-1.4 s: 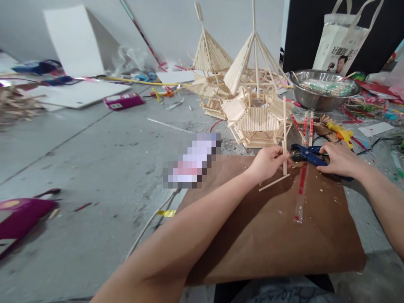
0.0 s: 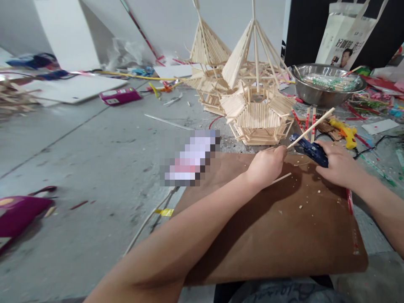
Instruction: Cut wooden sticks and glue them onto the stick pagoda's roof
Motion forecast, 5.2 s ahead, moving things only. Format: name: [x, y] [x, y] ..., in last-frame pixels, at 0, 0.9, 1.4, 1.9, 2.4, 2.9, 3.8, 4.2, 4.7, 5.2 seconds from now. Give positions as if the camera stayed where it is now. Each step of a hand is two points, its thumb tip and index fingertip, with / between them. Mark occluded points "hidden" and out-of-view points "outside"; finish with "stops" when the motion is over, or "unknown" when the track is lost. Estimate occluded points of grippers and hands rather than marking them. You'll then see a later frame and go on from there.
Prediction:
blue-handled cutter: [314, 151] [309, 156] [309, 156] [309, 156] [308, 157] [308, 156] [309, 155] [309, 156] [307, 161] [307, 160]
wooden chopstick: [305, 133] [313, 138] [313, 139] [312, 138] [308, 138] [308, 137] [311, 146] [312, 137] [298, 142] [299, 142]
right hand: [317, 164]/[311, 143] [315, 167]/[308, 150] [313, 166]/[311, 154] [312, 165]/[313, 158] [311, 166]/[312, 156] [311, 166]/[313, 159] [314, 167]/[306, 146] [312, 167]/[309, 153] [307, 171]/[313, 175] [307, 172]/[310, 174]

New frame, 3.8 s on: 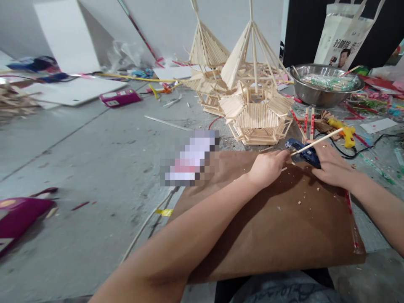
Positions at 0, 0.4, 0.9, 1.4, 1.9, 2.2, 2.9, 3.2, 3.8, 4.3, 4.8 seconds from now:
blue-handled cutter: [307, 154] [307, 155] [305, 160] [305, 160] [308, 157] [309, 156] [320, 143] [338, 146] stops
wooden chopstick: [309, 146] [310, 136] [297, 141] [297, 142] [302, 138] [304, 136] [299, 133] [292, 144] [291, 149] stops
short wooden stick: hidden hidden hidden hidden hidden hidden [283, 143] [285, 146] [286, 151] stops
left hand: [285, 160]/[287, 157] [287, 157]/[284, 161] [284, 159]/[281, 163] [283, 161]/[281, 162] [286, 156]/[284, 156] [287, 153]/[285, 158] [283, 147]/[283, 155] [285, 149]/[282, 159] [287, 153]/[282, 164] stops
right hand: [312, 166]/[305, 146] [311, 166]/[308, 152] [305, 170]/[312, 174] [305, 171]/[309, 173] [317, 170]/[299, 167] [322, 167]/[302, 166] [315, 149]/[324, 134] [296, 145]/[291, 140] [294, 150]/[296, 152] stops

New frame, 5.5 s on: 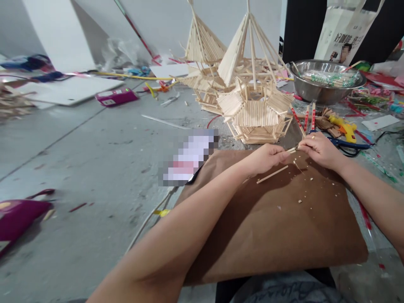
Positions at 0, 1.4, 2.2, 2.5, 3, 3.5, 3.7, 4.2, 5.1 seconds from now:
wooden chopstick: [294, 149] [291, 159] [293, 160] [293, 159] [282, 155] [278, 166] stops
short wooden stick: [289, 151] [288, 159] [290, 160] [291, 159] [278, 153] [279, 161] [279, 160] [280, 152] [281, 144]
clear and red chopstick wrapper: [299, 122] [299, 122] [299, 122] [299, 122] [299, 122] [299, 122] [299, 122] [298, 122] [307, 121]
left hand: [290, 154]/[284, 165] [296, 160]/[298, 164] [298, 168]/[291, 175] [296, 168]/[292, 175] [275, 162]/[270, 166] [276, 165]/[269, 169] [276, 162]/[269, 166] [276, 157]/[272, 160] [283, 144]/[278, 154]
right hand: [298, 148]/[298, 151] [291, 152]/[290, 151] [292, 162]/[290, 163] [291, 162]/[291, 163] [293, 153]/[289, 151] [291, 160]/[288, 161] [292, 160]/[289, 162] [300, 130]/[301, 131] [304, 128]/[309, 137]

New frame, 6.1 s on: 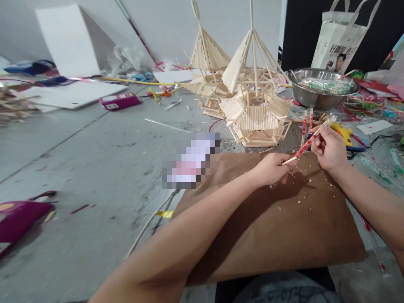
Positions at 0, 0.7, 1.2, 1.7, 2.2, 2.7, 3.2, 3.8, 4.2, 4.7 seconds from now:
short wooden stick: [288, 161] [286, 159] [286, 161] [302, 211] [290, 156] [287, 155] [284, 163] [283, 161] [274, 145] [282, 159]
clear and red chopstick wrapper: [300, 152] [292, 154] [300, 154] [329, 242] hidden hidden hidden hidden hidden hidden
wooden chopstick: [301, 151] [303, 143] [320, 139] [327, 125] [304, 149] [299, 148] [299, 147] [299, 143] [284, 123] [298, 134]
wooden chopstick: [302, 152] [304, 144] [321, 141] [327, 127] [305, 150] [302, 149] [302, 148] [307, 143] [339, 125] [300, 151]
left hand: [298, 162]/[290, 174] [294, 157]/[289, 168] [295, 161]/[288, 173] [305, 233]/[302, 229] [297, 159]/[291, 162] [298, 161]/[298, 170] [300, 165]/[301, 171] [298, 162]/[302, 167] [284, 149]/[289, 153] [297, 158]/[298, 166]
right hand: [321, 125]/[314, 132] [291, 148]/[289, 156] [346, 113]/[338, 125] [355, 117]/[348, 121] [321, 121]/[314, 132] [299, 145]/[296, 145] [298, 144]/[295, 144] [303, 139]/[300, 140] [327, 124]/[319, 125] [299, 145]/[292, 145]

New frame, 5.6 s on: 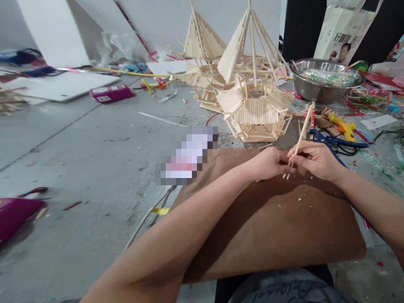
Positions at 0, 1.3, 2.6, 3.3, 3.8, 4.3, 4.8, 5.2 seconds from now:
blue-handled cutter: [328, 140] [328, 140] [328, 140] [325, 145] [321, 131] [308, 141] [302, 145] [302, 146]
short wooden stick: [288, 167] [292, 164] [293, 159] [287, 155] hidden hidden hidden hidden
wooden chopstick: [301, 140] [300, 148] [307, 140] [295, 127] [296, 121] [299, 124] [306, 131] [306, 132]
left hand: [295, 173]/[290, 175] [297, 179]/[286, 183] [298, 168]/[294, 175] [293, 155]/[291, 165] [285, 149]/[281, 159] [279, 146]/[275, 151] [280, 151]/[279, 152] [281, 151]/[279, 154]
right hand: [288, 159]/[287, 163] [287, 172]/[290, 174] [291, 163]/[293, 165] [322, 158]/[336, 153] [321, 142]/[316, 123] [310, 153]/[304, 133] [306, 157]/[300, 140] [306, 158]/[301, 141]

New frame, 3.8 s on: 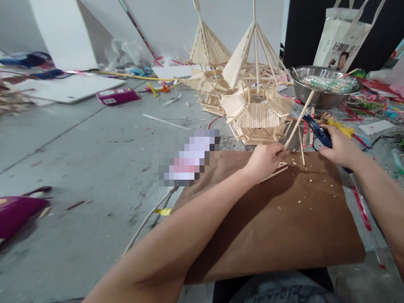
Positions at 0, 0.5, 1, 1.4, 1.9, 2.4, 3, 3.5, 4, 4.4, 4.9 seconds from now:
blue-handled cutter: [321, 135] [308, 144] [302, 148] stops
wooden chopstick: [297, 125] [299, 128] [306, 135] [306, 136] [305, 135] [304, 133] [304, 130] [310, 131] [314, 134] [319, 136] [312, 131]
left hand: [286, 152]/[282, 162] [279, 149]/[276, 154] [280, 154]/[280, 155] [282, 154]/[279, 157] [282, 155]/[280, 158] [283, 154]/[279, 157] [283, 150]/[285, 153] [288, 148]/[284, 155] [294, 149]/[284, 157] [297, 153]/[287, 161] [291, 149]/[277, 157]
right hand: [320, 146]/[316, 127] [309, 156]/[304, 137] [306, 160]/[300, 144] [306, 161]/[301, 145] [306, 161]/[303, 150] [306, 160]/[305, 151] [303, 159]/[302, 143] [302, 160]/[298, 141] [303, 160]/[299, 142] [303, 161]/[299, 145] [302, 161]/[300, 147]

